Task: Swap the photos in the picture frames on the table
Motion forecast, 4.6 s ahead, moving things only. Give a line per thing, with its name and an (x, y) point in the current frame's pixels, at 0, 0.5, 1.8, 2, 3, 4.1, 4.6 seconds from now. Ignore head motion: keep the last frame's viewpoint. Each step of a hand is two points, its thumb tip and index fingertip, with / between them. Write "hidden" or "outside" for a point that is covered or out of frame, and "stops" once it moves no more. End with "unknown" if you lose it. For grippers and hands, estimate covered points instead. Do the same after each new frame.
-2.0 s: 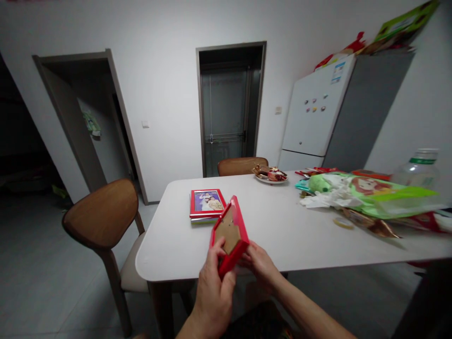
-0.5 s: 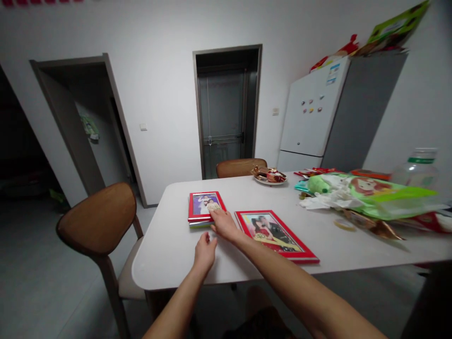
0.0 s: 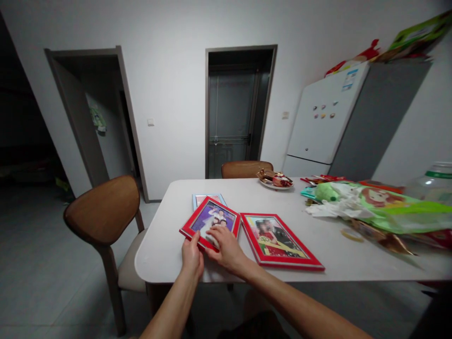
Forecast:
red picture frame: (211, 225) (216, 257) (215, 262) (214, 263) (213, 262) (221, 262) (221, 262)
brown backing board with stand: hidden (218, 254) (214, 259) (214, 260) (212, 259) (215, 253) (181, 246)
purple wedding photo with cream back: (213, 223) hidden hidden hidden hidden hidden (218, 253)
left hand: (200, 228)/(201, 224) (228, 291)/(239, 265) (220, 307)/(216, 272) (219, 306)/(216, 280) (211, 307)/(207, 276) (209, 281)/(203, 255) (170, 251)/(166, 240)
right hand: (209, 245)/(207, 231) (233, 241)/(228, 227) (227, 270)/(219, 262) (220, 284)/(213, 284) (200, 244)/(201, 246) (224, 256)/(218, 242) (216, 246)/(214, 236)

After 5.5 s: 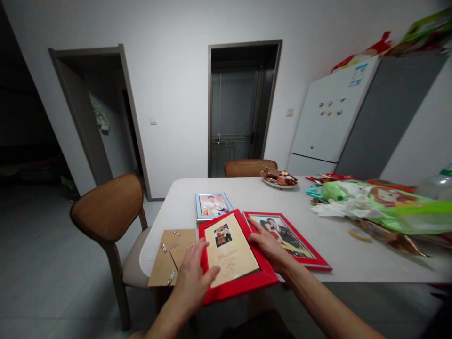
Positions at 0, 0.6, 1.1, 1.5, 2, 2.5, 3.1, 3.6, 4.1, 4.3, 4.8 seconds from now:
brown backing board with stand: (172, 256) (172, 256) (172, 256) (172, 256) (172, 256) (172, 256) (172, 256) (172, 256) (175, 251) (175, 251) (204, 249)
purple wedding photo with cream back: (230, 249) (195, 246) (196, 256) (197, 255) (207, 223) (230, 246) (227, 254) stops
left hand: (211, 266)/(209, 243) (186, 258)/(183, 239) (181, 272)/(178, 257) (202, 286)/(200, 264) (195, 251)/(199, 234) (209, 260)/(202, 241) (215, 284)/(216, 265) (220, 286)/(224, 271) (182, 283)/(189, 259) (162, 281)/(165, 261) (200, 279)/(200, 256)
right hand: (248, 239)/(245, 219) (247, 246)/(244, 231) (246, 250)/(241, 246) (223, 255)/(219, 238) (212, 227)/(212, 215) unknown

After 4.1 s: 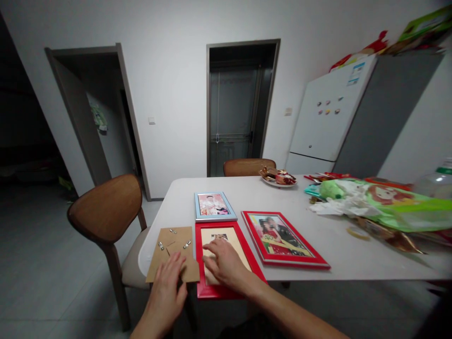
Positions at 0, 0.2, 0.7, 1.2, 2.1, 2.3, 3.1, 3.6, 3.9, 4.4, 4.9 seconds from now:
brown backing board with stand: (174, 252) (174, 253) (204, 250) (226, 257) (225, 255) stops
left hand: (182, 284)/(188, 260) (161, 283)/(165, 262) (200, 280)/(200, 257) (223, 289)/(220, 268) (224, 301)/(219, 272) (224, 301)/(217, 269) (225, 299)/(219, 268) (226, 299)/(220, 273) (224, 299)/(218, 266) (223, 301)/(217, 265) (223, 301)/(217, 271)
right hand: (205, 257)/(202, 250) (180, 282)/(184, 262) (225, 271)/(217, 255) (247, 278)/(239, 261) (240, 255)/(234, 249) (235, 249)/(236, 249) (238, 254)/(236, 252) (233, 285)/(229, 290) (220, 255)/(213, 254) (215, 254)/(208, 251) (216, 230)/(217, 232)

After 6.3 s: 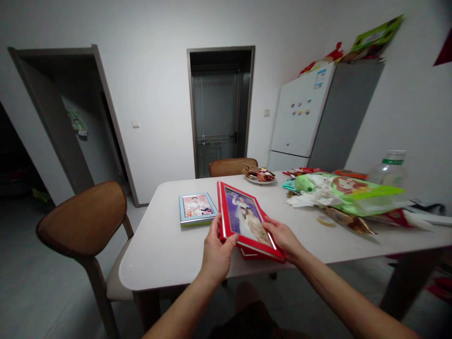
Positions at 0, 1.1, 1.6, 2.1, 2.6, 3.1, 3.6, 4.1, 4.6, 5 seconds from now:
red picture frame: (246, 219) (256, 229) stops
purple wedding photo with cream back: (246, 218) (256, 227) stops
light blue picture frame: (197, 206) (196, 208) (198, 223) (200, 234) (193, 238) (204, 242) (203, 255) stops
brown backing board with stand: hidden hidden hidden hidden (179, 249) (204, 238) (203, 252) (202, 254) stops
pink portrait photo with cream back: (197, 205) (196, 207) (198, 221) (201, 231) hidden hidden hidden hidden hidden hidden
right hand: (260, 223)/(254, 217) (202, 228)/(199, 218) (198, 243)/(191, 235) (204, 267)/(190, 247) (202, 268)/(199, 241) (222, 245)/(227, 227) (235, 251)/(226, 247) (227, 263)/(220, 250) (217, 241)/(215, 245) (208, 274)/(199, 273)

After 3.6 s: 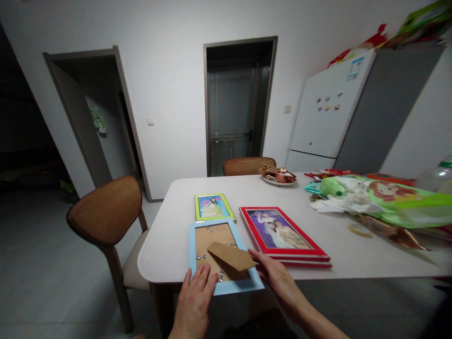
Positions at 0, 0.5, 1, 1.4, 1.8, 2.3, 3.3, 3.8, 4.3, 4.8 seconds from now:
brown backing board with stand: (220, 251) (219, 253) (217, 254) (215, 254) (216, 254) (215, 255) (219, 258) (219, 256) (191, 249) (168, 256)
left hand: (200, 292)/(218, 274) (207, 300)/(215, 274) (210, 298)/(214, 284) (210, 298)/(214, 280) (210, 298)/(214, 286) (211, 299)/(214, 287) (216, 307)/(219, 287) (215, 305)/(219, 290) (183, 257)/(179, 246) (156, 262)/(154, 253)
right hand: (257, 254)/(245, 249) (247, 265)/(238, 251) (234, 242)/(232, 246) (225, 274)/(216, 272) (216, 266)/(210, 263) (202, 254)/(201, 257) (215, 238)/(211, 236) (225, 262)/(218, 246) (211, 250)/(208, 237) (241, 251)/(235, 236)

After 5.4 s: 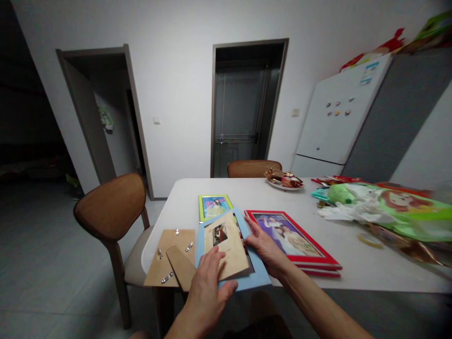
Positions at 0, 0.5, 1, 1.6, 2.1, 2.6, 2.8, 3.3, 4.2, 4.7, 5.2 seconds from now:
light blue picture frame: (232, 250) (228, 257) (229, 259) (229, 261) (229, 261) (229, 261) (229, 261) (227, 260) (229, 259) (229, 259) (226, 259)
brown backing board with stand: (172, 257) (172, 257) (172, 257) (172, 257) (172, 257) (172, 257) (172, 257) (172, 257) (187, 249) (227, 258) (225, 257)
pink portrait photo with cream back: (226, 246) (189, 247) (194, 255) (193, 253) (212, 240) (230, 254) (226, 253) (226, 257) (230, 249) hidden hidden
left hand: (230, 283)/(226, 254) (180, 260)/(170, 242) (177, 274)/(174, 263) (196, 282)/(202, 255) (202, 254)/(206, 248) (216, 293)/(215, 266) (216, 293)/(216, 268) (211, 301)/(213, 273) (180, 277)/(181, 254) (220, 287)/(223, 272) (216, 282)/(221, 275)
right hand: (244, 239)/(244, 217) (247, 250)/(243, 234) (246, 254)/(241, 245) (210, 250)/(208, 229) (224, 241)/(220, 234) (243, 242)/(235, 232) (238, 241)/(231, 231) (236, 247)/(238, 241) (209, 274)/(198, 255) (252, 280)/(238, 263) (247, 276)/(236, 264)

